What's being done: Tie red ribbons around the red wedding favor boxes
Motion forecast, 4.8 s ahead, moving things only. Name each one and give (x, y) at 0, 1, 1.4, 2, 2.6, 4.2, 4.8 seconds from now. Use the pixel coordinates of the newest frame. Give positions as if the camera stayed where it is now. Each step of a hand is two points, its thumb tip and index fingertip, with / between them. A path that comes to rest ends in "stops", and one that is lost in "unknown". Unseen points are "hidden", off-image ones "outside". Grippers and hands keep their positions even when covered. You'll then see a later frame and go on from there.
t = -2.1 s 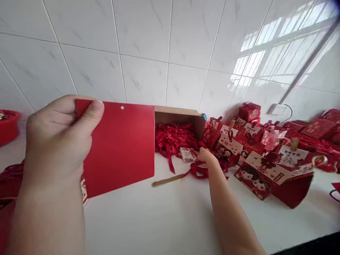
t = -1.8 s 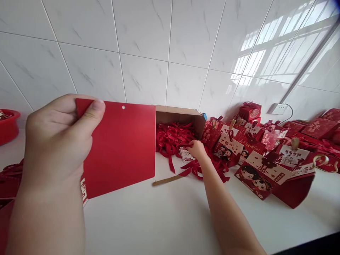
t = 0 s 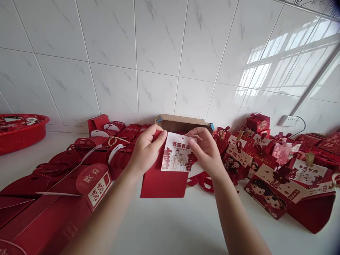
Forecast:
red triangular gift box: (164, 181) (173, 185) (173, 186) (177, 185) (180, 182) hidden hidden
gold handle strap: hidden hidden hidden hidden hidden (164, 187) (174, 167)
left hand: (168, 132)/(165, 140) (175, 135)/(170, 136) (174, 135)/(171, 136) (176, 135)/(171, 133) (183, 139)/(183, 137) unknown
right hand: (189, 141)/(189, 135) (185, 140)/(190, 137) (185, 141)/(189, 138) (187, 140)/(195, 136) (189, 140)/(197, 133) (168, 194)/(164, 192) (173, 158)/(173, 160)

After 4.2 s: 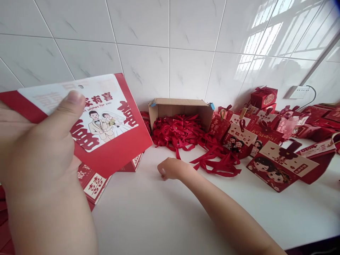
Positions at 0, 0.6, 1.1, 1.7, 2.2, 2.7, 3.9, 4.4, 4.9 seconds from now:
red triangular gift box: hidden hidden (131, 162) (146, 173) (151, 176) (145, 179) (149, 163) (170, 147) (181, 149)
white illustrated wedding card: hidden hidden (134, 130) (160, 143) (163, 145) (160, 149) (157, 141) (176, 145) (186, 149)
gold handle strap: (163, 174) (168, 156) (180, 123) (178, 127) (177, 136) (175, 135) (187, 136) (223, 132) (233, 123)
right hand: (168, 180)/(164, 178) (170, 145)/(170, 146) (186, 126)/(179, 128) (186, 130)/(182, 135) (182, 133)/(179, 139) (180, 134)/(177, 135) (193, 146)/(187, 131) (255, 115)/(261, 117) (236, 119)/(239, 98)

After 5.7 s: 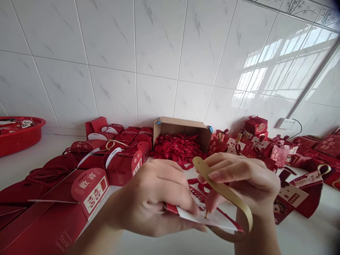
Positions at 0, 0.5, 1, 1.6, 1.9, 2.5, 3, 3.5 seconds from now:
red triangular gift box: (207, 209) (192, 188) (173, 185) (173, 183) (173, 180) (178, 160) (173, 153) (171, 172)
white illustrated wedding card: (207, 212) (195, 188) (180, 184) (181, 183) (179, 180) (179, 164) (178, 153) (174, 160)
gold handle strap: (239, 205) (236, 193) (226, 185) (227, 187) (225, 195) (213, 192) (209, 168) (202, 157)
left hand: (211, 227)/(202, 222) (195, 198)/(192, 198) (191, 188)/(188, 187) (194, 190)/(190, 188) (195, 187)/(188, 184) (187, 180)/(191, 177) (187, 165)/(187, 164) (184, 158)/(183, 156)
right hand: (217, 198)/(214, 181) (218, 169)/(218, 171) (205, 178)/(206, 175) (207, 184)/(209, 185) (206, 194)/(208, 195) (205, 188)/(192, 169) (191, 168)/(192, 162) (181, 163)/(187, 157)

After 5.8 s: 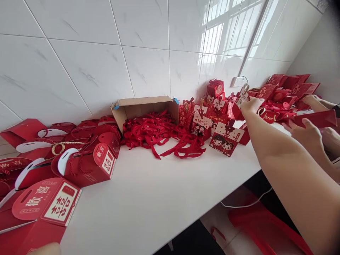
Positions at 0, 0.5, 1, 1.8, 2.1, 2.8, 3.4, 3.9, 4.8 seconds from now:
red triangular gift box: (245, 113) (240, 122) stops
white illustrated wedding card: (243, 98) (240, 115) stops
gold handle strap: (246, 88) (246, 98) (246, 107) stops
red favor box with rounded flaps and cream label: (40, 212) (40, 212) (40, 212) outside outside (134, 187) (129, 150) (126, 153) (126, 153)

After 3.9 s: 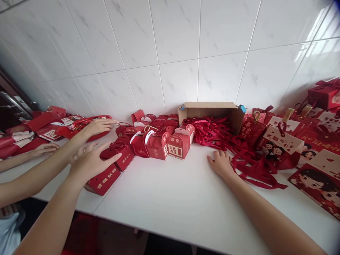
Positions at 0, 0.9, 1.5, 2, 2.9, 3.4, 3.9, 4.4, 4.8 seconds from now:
red favor box with rounded flaps and cream label: (180, 142) (180, 142) (180, 142) (180, 142) (180, 142) (179, 142) (181, 150) (187, 162) (190, 164)
dark red favor box with gold lettering: (102, 178) (116, 176) (142, 161) (144, 159) (142, 160) (128, 154) stops
red satin ribbon: hidden hidden hidden hidden hidden (256, 90) (262, 140) (224, 177) (224, 177)
right hand: (210, 157)/(215, 155) (210, 158)/(215, 155) (210, 157)/(214, 154) (210, 157)/(211, 154) (209, 156)/(208, 149) (270, 95)/(301, 77) (289, 94)/(309, 72) (207, 149)/(214, 146) (211, 152)/(211, 154)

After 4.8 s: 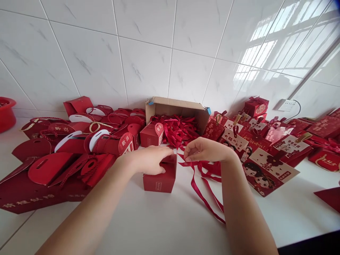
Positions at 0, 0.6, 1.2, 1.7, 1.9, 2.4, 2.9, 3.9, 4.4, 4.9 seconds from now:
red satin ribbon: (201, 190) (200, 187) (196, 183) (190, 192) (193, 191) (234, 155) (182, 176) (183, 180) (184, 179) (139, 135)
left hand: (163, 170)/(174, 158) (164, 169)/(175, 158) (174, 153)/(170, 158) (167, 135)/(164, 142) (162, 148)/(157, 147) (152, 155)/(143, 162) (151, 156)/(148, 157) (153, 158)/(151, 157) (154, 153)/(147, 157) (109, 104)/(106, 100)
right hand: (187, 161)/(186, 162) (182, 157)/(184, 163) (180, 160)/(177, 156) (173, 152)/(177, 155) (180, 145)/(187, 153) (334, 112)/(326, 126) (161, 155)/(167, 163) (161, 159)/(170, 161) (160, 156)/(169, 161) (185, 157)/(186, 156)

